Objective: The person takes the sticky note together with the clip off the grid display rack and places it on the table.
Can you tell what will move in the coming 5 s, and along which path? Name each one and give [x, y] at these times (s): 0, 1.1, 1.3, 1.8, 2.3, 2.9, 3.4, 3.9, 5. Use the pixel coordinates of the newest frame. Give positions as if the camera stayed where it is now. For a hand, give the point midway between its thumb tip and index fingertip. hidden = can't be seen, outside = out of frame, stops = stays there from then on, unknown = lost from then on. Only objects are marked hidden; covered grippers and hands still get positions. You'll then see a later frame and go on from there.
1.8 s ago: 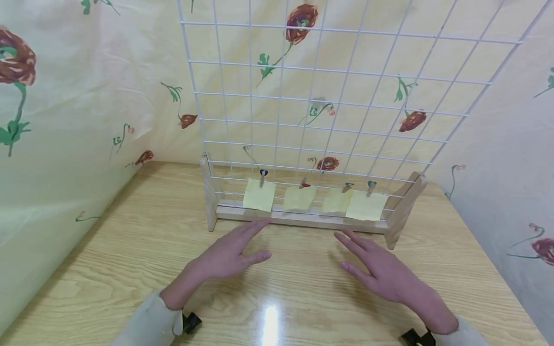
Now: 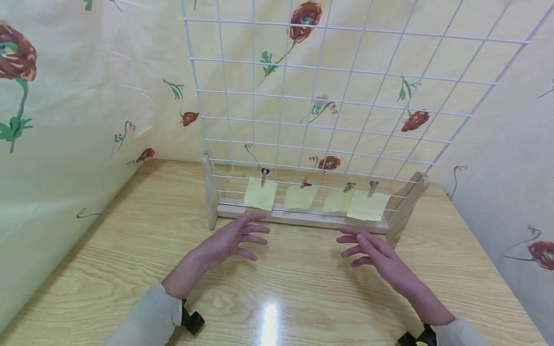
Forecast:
left hand: [268, 216] [258, 210] [256, 208] [254, 204] [253, 201] [254, 199] stops
right hand: [358, 236] [329, 219] [323, 214] [305, 205] [293, 190] [277, 176] [271, 175] stops

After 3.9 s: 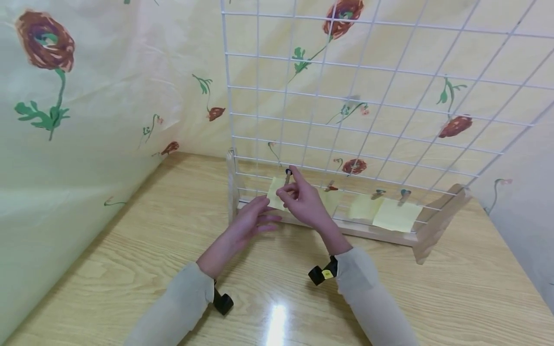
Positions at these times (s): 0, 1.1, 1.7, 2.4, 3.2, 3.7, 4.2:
clip with dark blue heart: [288, 175] [289, 179] [289, 180] [299, 176] [305, 177] [317, 194] [332, 217]
left hand: [278, 198] [280, 200] [280, 201] [278, 200] [277, 201] [273, 204] [268, 214]
right hand: [292, 178] [295, 180] [295, 181] [305, 175] [314, 177] [327, 194] [343, 216]

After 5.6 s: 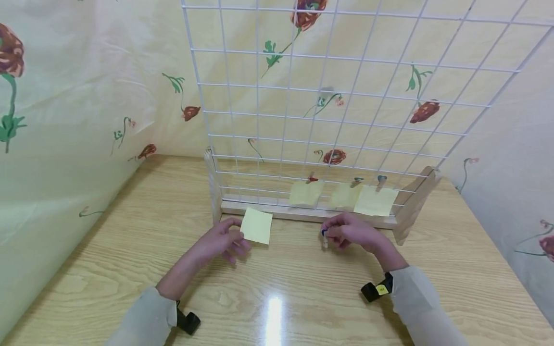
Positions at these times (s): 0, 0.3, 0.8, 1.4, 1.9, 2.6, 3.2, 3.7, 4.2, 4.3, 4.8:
yellow sticky note: [256, 226] [257, 234] [256, 235] [261, 241] stops
left hand: [253, 232] [253, 233] [252, 233] [252, 234] [260, 229] [280, 214] [301, 201] stops
right hand: [333, 234] [334, 235] [335, 235] [335, 231] [337, 221] [330, 186] [319, 175] [320, 176] [320, 176] [320, 175] [324, 172]

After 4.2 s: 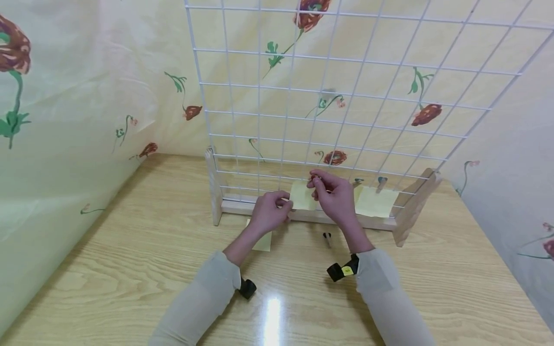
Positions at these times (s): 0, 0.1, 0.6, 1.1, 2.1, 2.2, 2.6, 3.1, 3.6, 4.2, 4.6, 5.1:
yellow sticky note: [303, 195] [303, 195] [304, 196] [302, 204] [296, 232] [295, 233] [294, 237] [292, 237] [293, 238] [295, 242] stops
clip with red heart: [312, 179] [312, 178] [316, 177] [321, 184] [340, 229] [339, 231] [339, 237] stops
left hand: [301, 200] [301, 200] [301, 202] [298, 210] [292, 228] [291, 228] [288, 231] [288, 236] [290, 240] [287, 235] [294, 233] [303, 227]
right hand: [320, 176] [320, 176] [325, 172] [328, 180] [348, 227] [348, 229] [350, 234] [349, 235] [348, 234] [349, 233] [353, 226] [368, 198]

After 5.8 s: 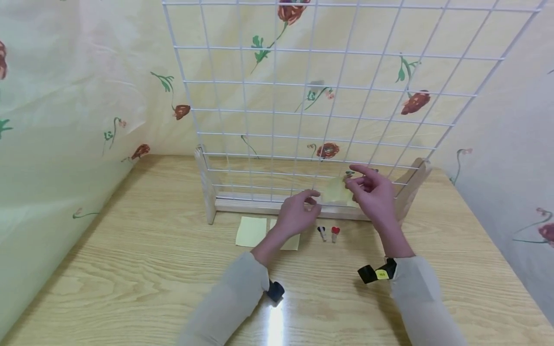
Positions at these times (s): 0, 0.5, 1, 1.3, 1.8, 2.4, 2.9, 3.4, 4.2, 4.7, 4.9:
yellow sticky note: [337, 190] [337, 191] [338, 191] [339, 191] [337, 192] [330, 198] [302, 208] [279, 213] [249, 214] [233, 215] [228, 218]
clip with teal heart: [349, 175] [348, 174] [348, 175] [348, 175] [353, 174] [353, 176] [346, 187] [351, 201] [344, 210] [343, 214] [344, 217]
left hand: [329, 202] [335, 198] [337, 202] [338, 203] [337, 205] [329, 213] [304, 219] [279, 223] [242, 227] [225, 227] [220, 228]
right hand: [357, 174] [356, 174] [356, 174] [356, 173] [359, 171] [360, 176] [355, 188] [359, 201] [353, 209] [352, 213] [352, 216]

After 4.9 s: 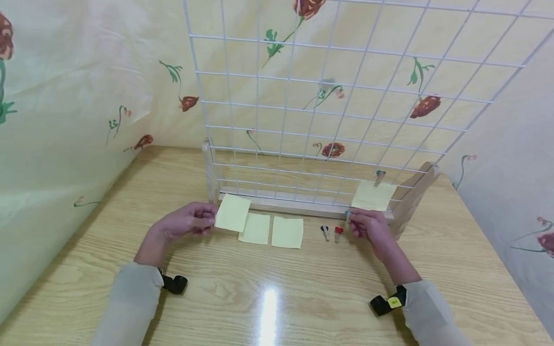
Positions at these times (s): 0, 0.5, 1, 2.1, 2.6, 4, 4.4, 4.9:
yellow sticky note: [233, 213] [225, 216] [225, 220] [228, 223] stops
clip with teal heart: [348, 217] [349, 224] [351, 227] [348, 232] stops
right hand: [356, 217] [360, 225] [361, 228] [357, 230] [358, 229] [360, 227] [361, 227] [367, 220]

